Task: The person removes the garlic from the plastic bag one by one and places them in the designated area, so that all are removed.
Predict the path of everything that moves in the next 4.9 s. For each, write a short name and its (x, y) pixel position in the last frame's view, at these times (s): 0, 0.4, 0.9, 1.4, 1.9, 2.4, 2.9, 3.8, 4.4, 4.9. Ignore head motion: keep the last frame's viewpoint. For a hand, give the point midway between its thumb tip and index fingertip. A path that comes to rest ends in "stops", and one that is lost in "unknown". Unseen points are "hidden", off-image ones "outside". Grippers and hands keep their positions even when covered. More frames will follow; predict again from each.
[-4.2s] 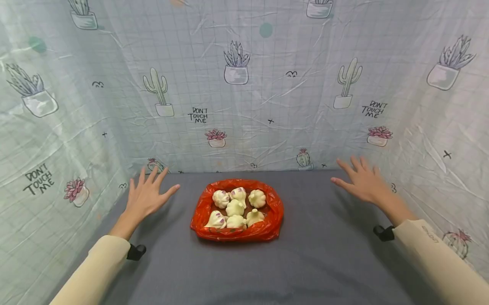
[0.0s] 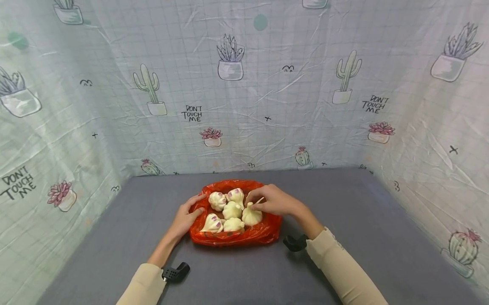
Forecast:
white garlic bulb: (251, 215) (252, 209) (261, 196) (277, 184) (287, 180) (290, 182) (292, 186) (292, 191) stops
right hand: (247, 209) (248, 200) (260, 186) (276, 175) (287, 171) (291, 173) (292, 177) (292, 182) stops

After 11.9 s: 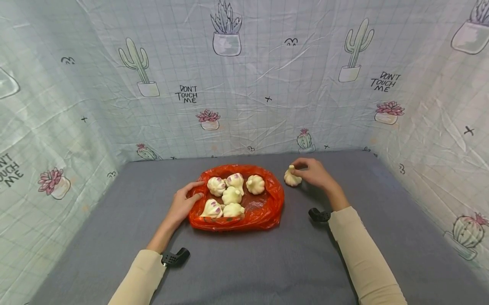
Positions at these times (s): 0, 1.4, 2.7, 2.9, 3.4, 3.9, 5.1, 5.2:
right hand: (290, 170) (289, 169) (289, 169) (289, 169) (286, 169) (285, 172) (269, 164) (263, 166)

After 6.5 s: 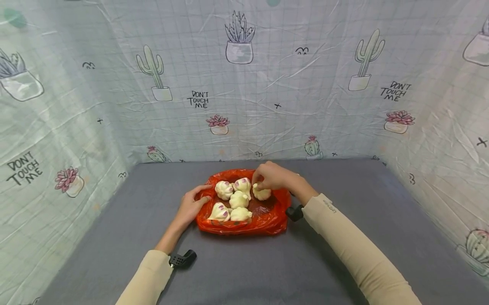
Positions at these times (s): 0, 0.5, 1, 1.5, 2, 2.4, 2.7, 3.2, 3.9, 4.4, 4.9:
white garlic bulb: (261, 191) (260, 186) (269, 175) (288, 174) (298, 170) (303, 168) (308, 167) (310, 166) stops
right hand: (253, 188) (252, 180) (266, 169) (286, 168) (297, 164) (303, 161) (309, 160) (311, 159) stops

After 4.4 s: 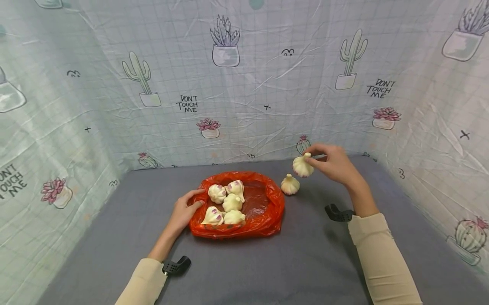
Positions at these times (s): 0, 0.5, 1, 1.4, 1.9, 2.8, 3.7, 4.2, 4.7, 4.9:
white garlic bulb: (303, 165) (304, 167) (303, 168) (299, 171) (294, 175) (294, 175) (293, 177) stops
right hand: (303, 158) (303, 159) (302, 160) (298, 162) (292, 167) (292, 167) (291, 168) stops

